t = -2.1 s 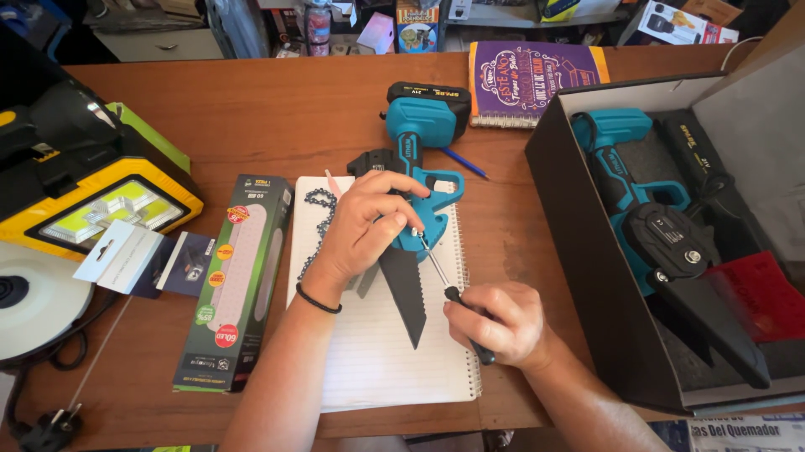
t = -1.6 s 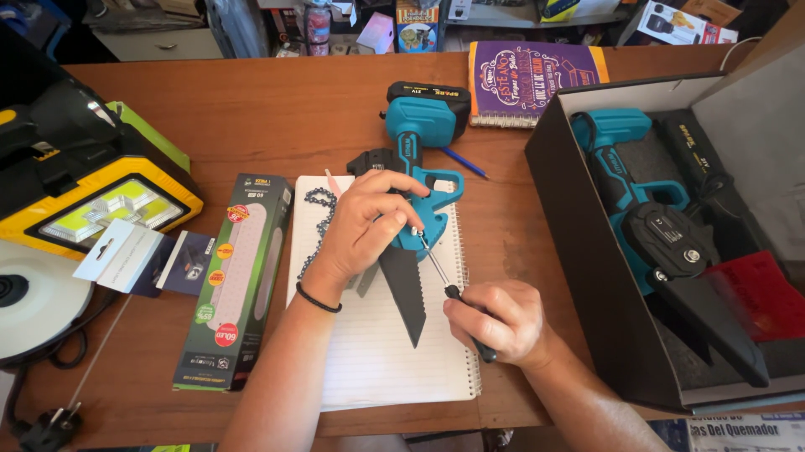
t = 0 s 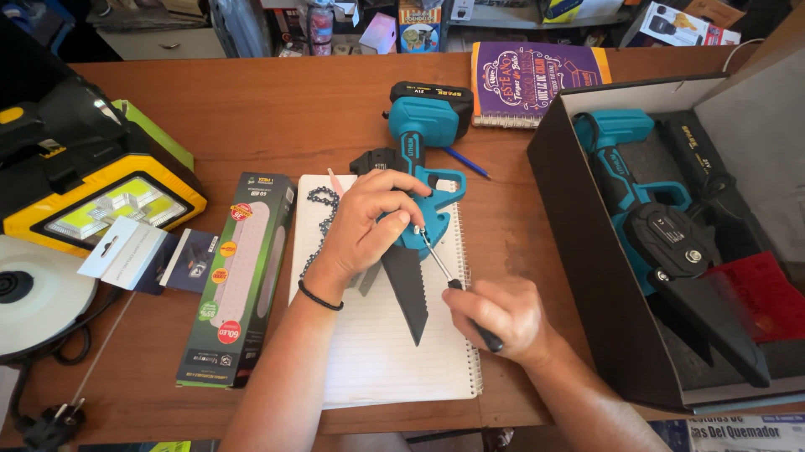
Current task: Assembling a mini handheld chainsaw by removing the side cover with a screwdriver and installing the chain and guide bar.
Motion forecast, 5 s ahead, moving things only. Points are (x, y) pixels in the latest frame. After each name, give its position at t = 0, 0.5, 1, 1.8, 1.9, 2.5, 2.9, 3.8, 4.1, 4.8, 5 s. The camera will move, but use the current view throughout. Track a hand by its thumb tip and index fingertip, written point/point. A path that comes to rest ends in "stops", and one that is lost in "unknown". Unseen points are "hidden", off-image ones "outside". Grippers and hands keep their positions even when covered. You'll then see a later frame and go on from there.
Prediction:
right hand: (457, 298)/(449, 298) (467, 317)/(456, 292) (458, 312)/(466, 304) (446, 315)/(447, 309) (451, 314)/(449, 306) (451, 297)/(453, 306) (454, 309)/(444, 309) (450, 298)/(453, 297) (453, 293)/(457, 294) (451, 298)/(453, 289) (455, 292)/(460, 285)

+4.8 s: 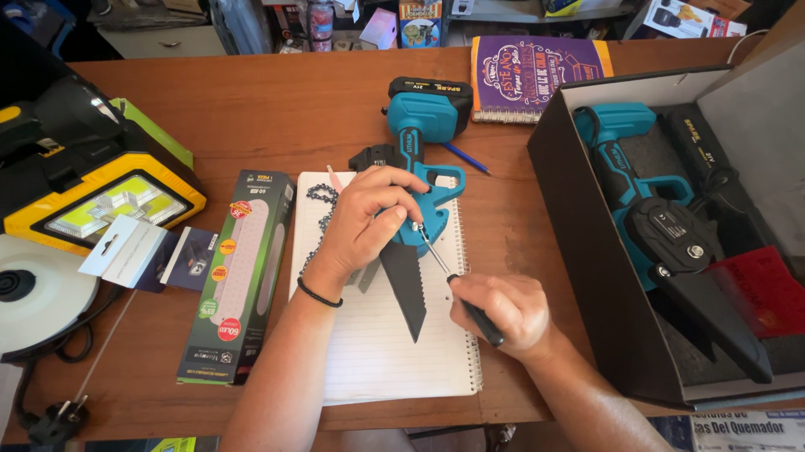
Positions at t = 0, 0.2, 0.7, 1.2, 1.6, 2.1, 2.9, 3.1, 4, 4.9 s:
right hand: (451, 296)/(452, 287) (455, 290)/(460, 283) (457, 284)/(467, 280) (464, 312)/(460, 280) (469, 303)/(483, 295) (455, 306)/(454, 298) (451, 309)/(469, 299) (453, 307)/(452, 304) (453, 304)/(478, 296) (462, 305)/(484, 296)

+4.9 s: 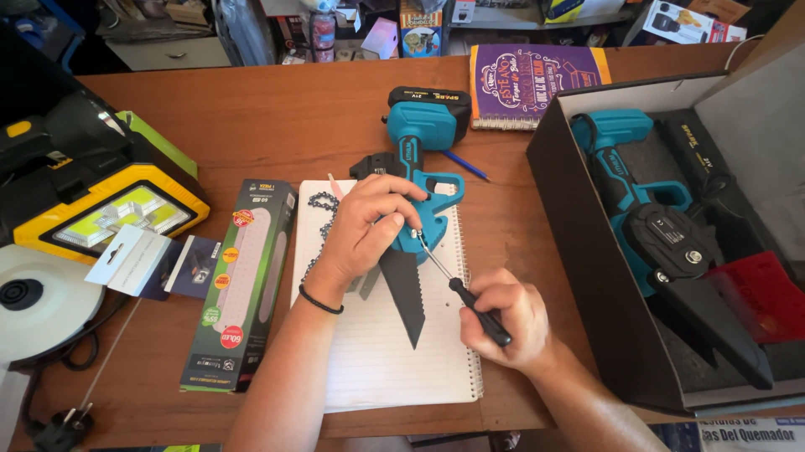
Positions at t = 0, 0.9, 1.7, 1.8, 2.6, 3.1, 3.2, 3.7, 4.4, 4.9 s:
black-handled screwdriver: (460, 289) (456, 292) (457, 292) (455, 292) (450, 294) (448, 297) (447, 297) (457, 292) (455, 289) (473, 275)
left hand: (398, 214)/(416, 231) (400, 218)/(415, 228) (401, 212)/(421, 233) (402, 212)/(420, 233) (400, 209)/(418, 232) (397, 212)/(417, 227) (397, 212)/(417, 228) (396, 213)/(415, 228) (400, 216)/(416, 227) (385, 203)/(414, 204)
right hand: (462, 312)/(485, 302) (449, 302)/(451, 304) (448, 298)/(465, 304) (446, 302)/(454, 302) (455, 302)/(444, 299) (446, 306)/(436, 305) (448, 305)/(435, 305) (460, 321)/(438, 299) (458, 310)/(450, 307) (468, 287)/(481, 275)

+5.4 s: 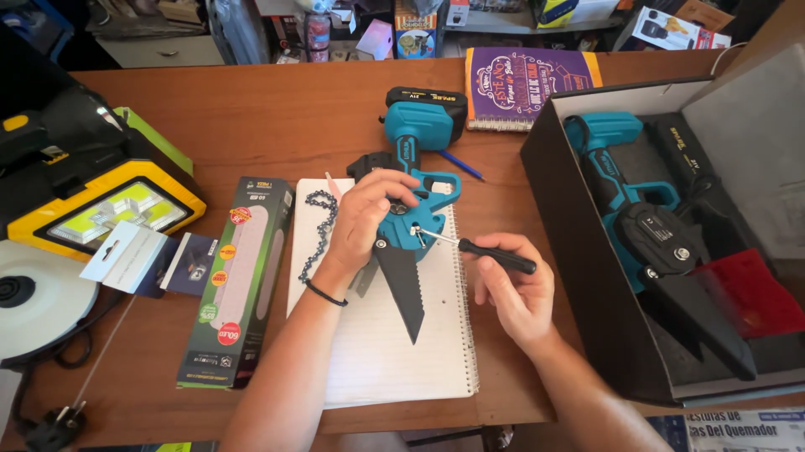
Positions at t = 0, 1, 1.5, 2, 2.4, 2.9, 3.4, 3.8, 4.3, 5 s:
light gray chainsaw guide bar: (367, 274) (367, 274) (367, 274) (371, 280) (379, 282) (357, 330) (481, 280) (461, 268) (453, 293) (469, 273)
left hand: (386, 201)/(414, 206) (382, 198)/(409, 193) (357, 180)/(358, 161) (370, 280)/(358, 270) (383, 289)/(361, 274) (345, 313)/(336, 305) (451, 242)/(443, 227) (403, 198)/(414, 198) (410, 222)/(420, 232) (404, 228)/(426, 216)
right hand: (484, 259)/(479, 244) (462, 259)/(455, 244) (468, 256)/(474, 245) (475, 253)/(474, 242) (476, 250)/(474, 241) (480, 254)/(480, 239) (479, 238)/(462, 236) (452, 259)/(455, 266) (436, 276)/(437, 286) (456, 250)/(450, 258)

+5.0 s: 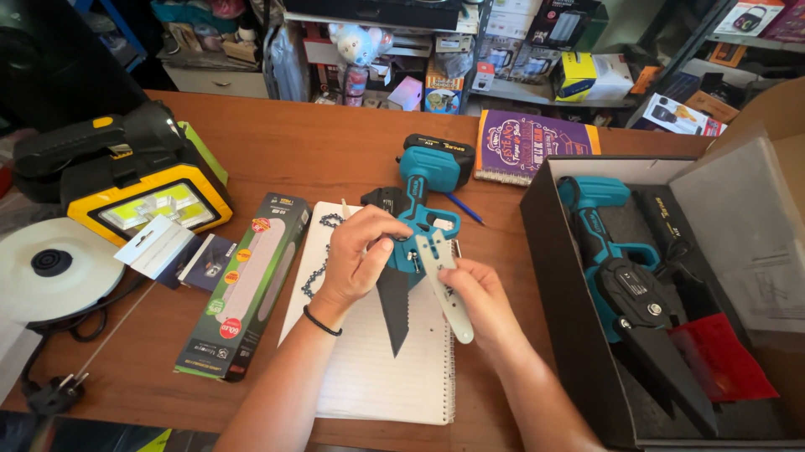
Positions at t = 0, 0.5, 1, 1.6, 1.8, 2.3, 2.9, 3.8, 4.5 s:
light gray chainsaw guide bar: (445, 286) (434, 298) (428, 296) (424, 290) (426, 287) (427, 283) (425, 274) (424, 275) (417, 294)
left hand: (392, 236)/(414, 231) (393, 241)/(412, 244) (387, 241)/(409, 237) (390, 240)/(407, 243) (390, 239)/(405, 239) (388, 238)/(397, 243) (388, 238)/(391, 247) (388, 234)/(391, 248) (391, 234)/(401, 243)
right hand: (441, 271)/(435, 279) (431, 283)/(430, 295) (428, 280)/(421, 291) (417, 276)/(412, 288) (419, 273)/(416, 286) (423, 271)/(426, 285) (424, 267)/(425, 269) (423, 272)/(426, 251) (416, 295)/(418, 257)

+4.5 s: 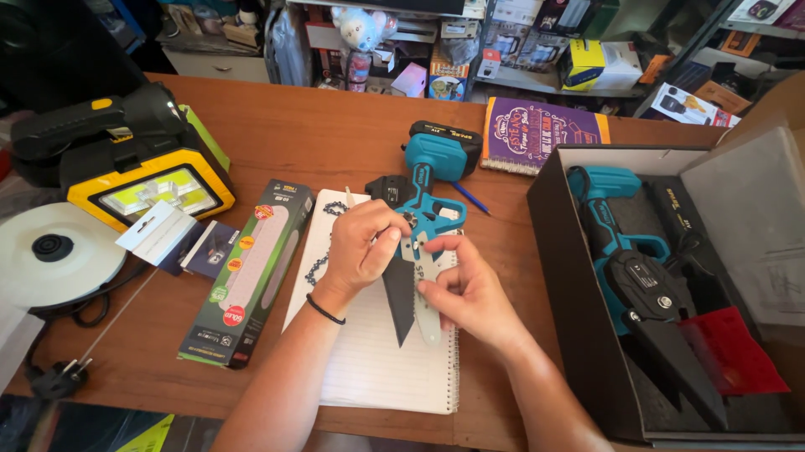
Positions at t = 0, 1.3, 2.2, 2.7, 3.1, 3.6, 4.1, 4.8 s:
right hand: (424, 289)/(426, 250) (428, 280)/(422, 238) (426, 286)/(422, 240) (421, 298)/(421, 242) (422, 302)/(421, 242) (430, 277)/(428, 234) (425, 281)/(427, 232) (429, 279)/(432, 227)

